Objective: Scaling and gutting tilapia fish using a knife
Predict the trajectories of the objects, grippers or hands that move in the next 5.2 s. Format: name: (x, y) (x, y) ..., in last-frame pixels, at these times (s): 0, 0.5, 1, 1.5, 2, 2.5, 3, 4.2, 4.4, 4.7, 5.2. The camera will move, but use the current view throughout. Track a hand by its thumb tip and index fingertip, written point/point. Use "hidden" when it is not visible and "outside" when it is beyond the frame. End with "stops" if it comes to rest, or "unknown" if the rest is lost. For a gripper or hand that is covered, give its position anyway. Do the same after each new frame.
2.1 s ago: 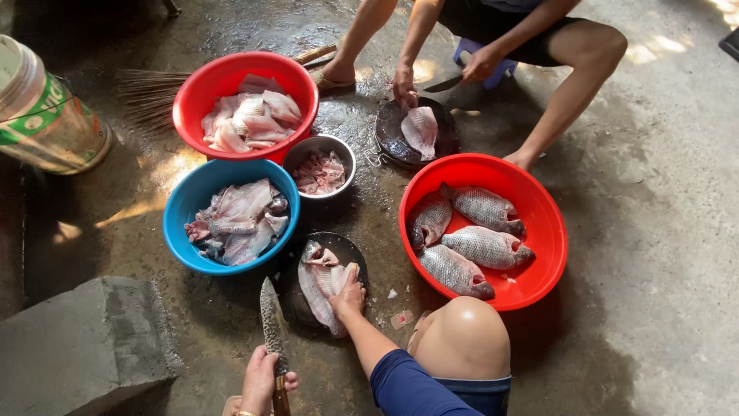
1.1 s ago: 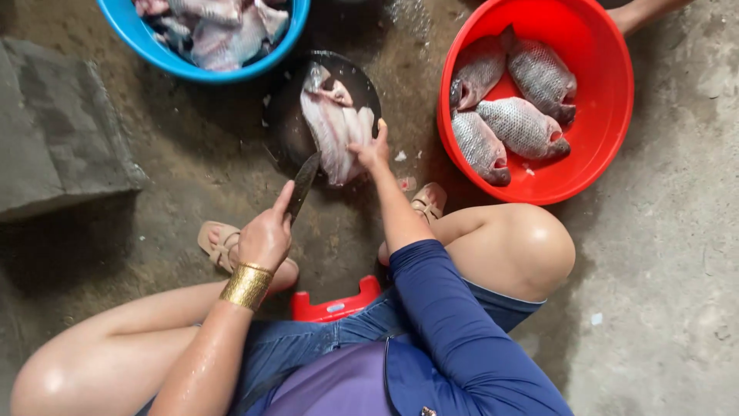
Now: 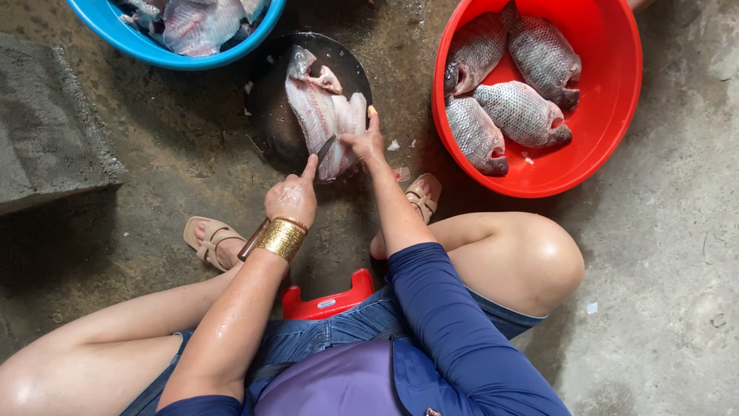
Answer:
wooden-handled knife: (320, 154) (318, 162) (321, 165) (316, 186) (320, 165) (319, 171) (305, 182) (316, 155) (318, 154) (308, 168) (320, 146)
left hand: (302, 189)/(314, 159) (297, 205)/(308, 169) (309, 207)/(316, 169) (298, 226)/(310, 192) (305, 205)/(315, 169) (303, 213)/(313, 176) (288, 220)/(303, 187) (294, 193)/(311, 159) (297, 192)/(313, 159) (284, 199)/(302, 171) (298, 183)/(312, 150)

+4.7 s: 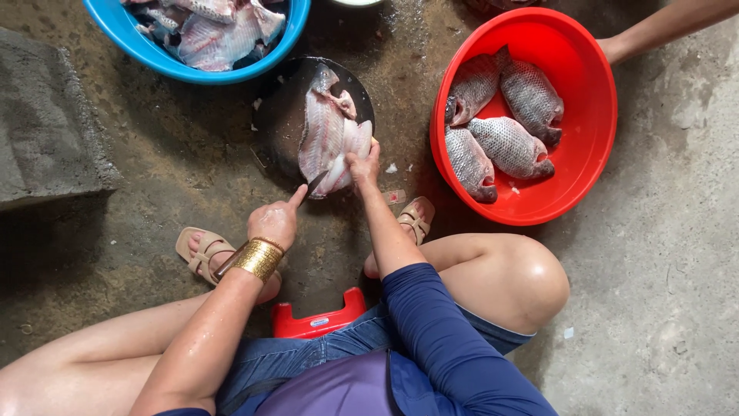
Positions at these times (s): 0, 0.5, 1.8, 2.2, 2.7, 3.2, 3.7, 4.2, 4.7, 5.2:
wooden-handled knife: (312, 185) (324, 165) (328, 155) (318, 166) (324, 158) (328, 150) (316, 168) (317, 150) (326, 144) (329, 142)
left hand: (286, 214)/(305, 187) (301, 198)/(316, 168) (305, 186)/(322, 157) (291, 197)/(311, 170) (300, 190)/(317, 163) (303, 181)/(321, 154) (286, 195)/(308, 170) (292, 182)/(308, 149) (301, 163)/(319, 138) (304, 160)/(323, 135)
right hand: (346, 156)/(367, 136) (345, 156)/(366, 136) (349, 145)/(371, 128) (347, 146)/(365, 132) (347, 144)/(364, 134) (348, 145)/(365, 134) (347, 135)/(361, 128) (353, 137)/(370, 122) (345, 145)/(370, 130) (347, 151)/(371, 141)

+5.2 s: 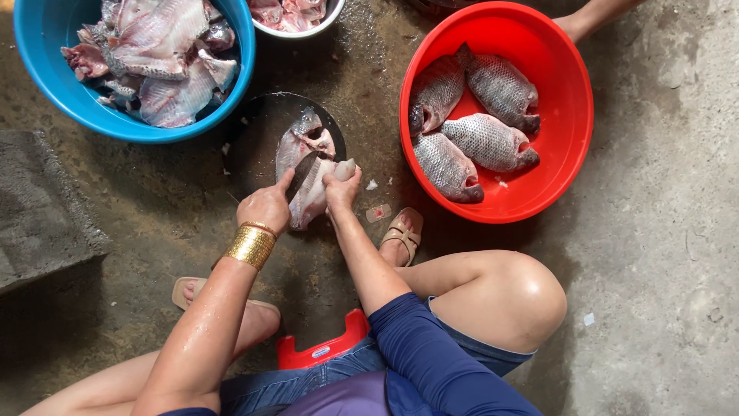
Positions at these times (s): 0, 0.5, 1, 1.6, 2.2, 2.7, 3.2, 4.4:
wooden-handled knife: (298, 177) (304, 173) (299, 175) (307, 180) (313, 172) (303, 184) (303, 184) (287, 223)
left hand: (275, 199)/(292, 171) (283, 186)/(303, 168) (289, 189)/(295, 166) (286, 199)/(305, 174) (299, 189)/(311, 166) (284, 202)/(299, 177) (282, 203)/(304, 177) (261, 256)/(277, 229)

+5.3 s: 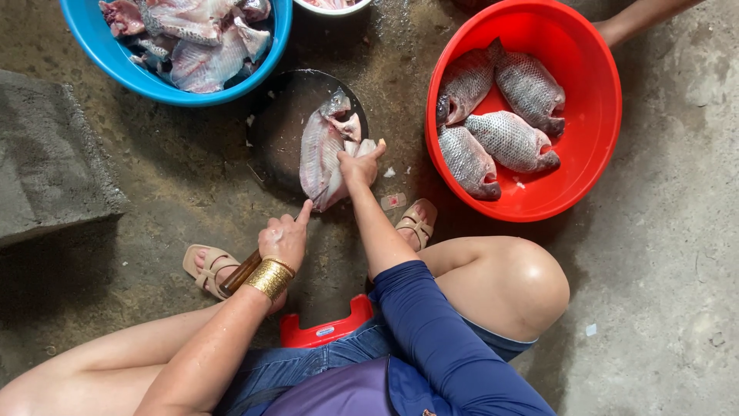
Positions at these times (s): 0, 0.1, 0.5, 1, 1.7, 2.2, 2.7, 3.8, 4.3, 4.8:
wooden-handled knife: (314, 200) (313, 195) (304, 179) (312, 179) (314, 182) (318, 173) stops
left hand: (293, 232)/(309, 204) (293, 231)/(307, 201) (282, 217)/(296, 182) (292, 216)/(304, 186) (299, 219)/(311, 192) (297, 206)/(310, 180) (304, 201)/(319, 177) (293, 201)/(308, 174) (295, 202)/(309, 175) (301, 201)/(316, 180)
right hand: (339, 154)/(380, 141) (338, 152)/(379, 141) (337, 152)/(371, 134) (335, 151)/(367, 143) (336, 155)/(365, 136) (340, 157)/(368, 132) (348, 161)/(372, 139) (347, 162)/(364, 136) (337, 159)/(364, 134) (344, 159)/(359, 139)

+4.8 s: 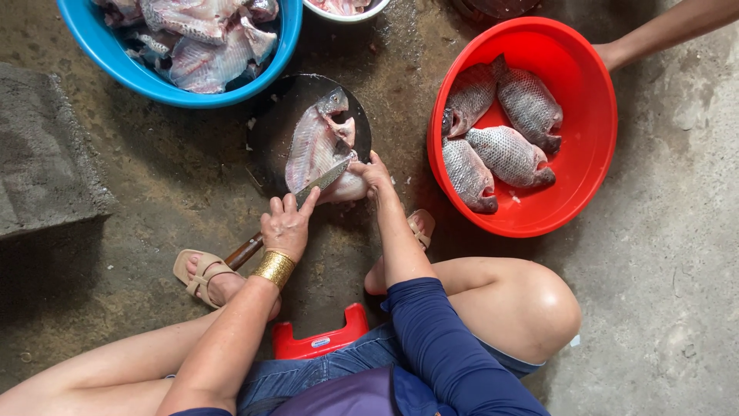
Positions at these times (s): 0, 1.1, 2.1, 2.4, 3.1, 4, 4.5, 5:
wooden-handled knife: (321, 183) (319, 180) (324, 177) (318, 181) (307, 196) (286, 191) (305, 176) (310, 162)
partly filleted tilapia: (323, 149) (321, 150) (319, 149) (318, 148) (321, 152) (312, 144) (321, 136) (322, 133)
left hand: (300, 211)/(317, 190) (294, 211)/(312, 189) (305, 207)/(319, 186) (295, 210)/(309, 190) (289, 229)/(298, 199) (276, 226)/(277, 192) (286, 211)/(296, 179) (284, 184)/(304, 160)
right hand: (343, 169)/(359, 148) (338, 169)/(357, 147) (336, 173)/(367, 146) (337, 171)/(368, 148) (339, 156)/(382, 140) (317, 157)/(360, 134) (330, 154)/(361, 127) (332, 155)/(358, 139)

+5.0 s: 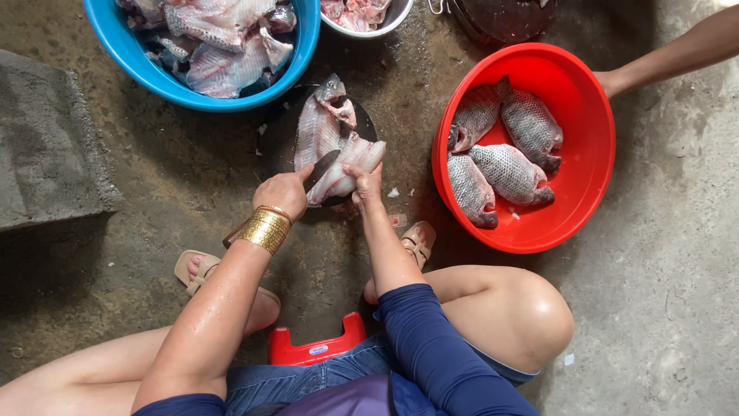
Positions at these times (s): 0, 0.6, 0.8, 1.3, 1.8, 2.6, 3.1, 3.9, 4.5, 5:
wooden-handled knife: (319, 169) (289, 202) (304, 181) (326, 171) (315, 193) (296, 186) (306, 203) (307, 206) (303, 197) (303, 217)
left hand: (293, 189)/(313, 167) (256, 209)/(282, 200) (268, 200)/(297, 181) (300, 194)/(321, 170) (284, 218)/(306, 195) (270, 227)/(282, 189) (281, 231)/(295, 205) (281, 237)/(294, 209) (290, 222)/(292, 206) (285, 245)/(292, 232)
right hand: (339, 164)/(365, 149) (346, 167)/(368, 151) (353, 172)/(374, 155) (349, 171)/(370, 159) (350, 172)/(370, 161) (344, 168)/(367, 158) (351, 170)/(373, 164) (353, 153)/(380, 164) (346, 162)/(378, 159) (336, 171)/(384, 158)

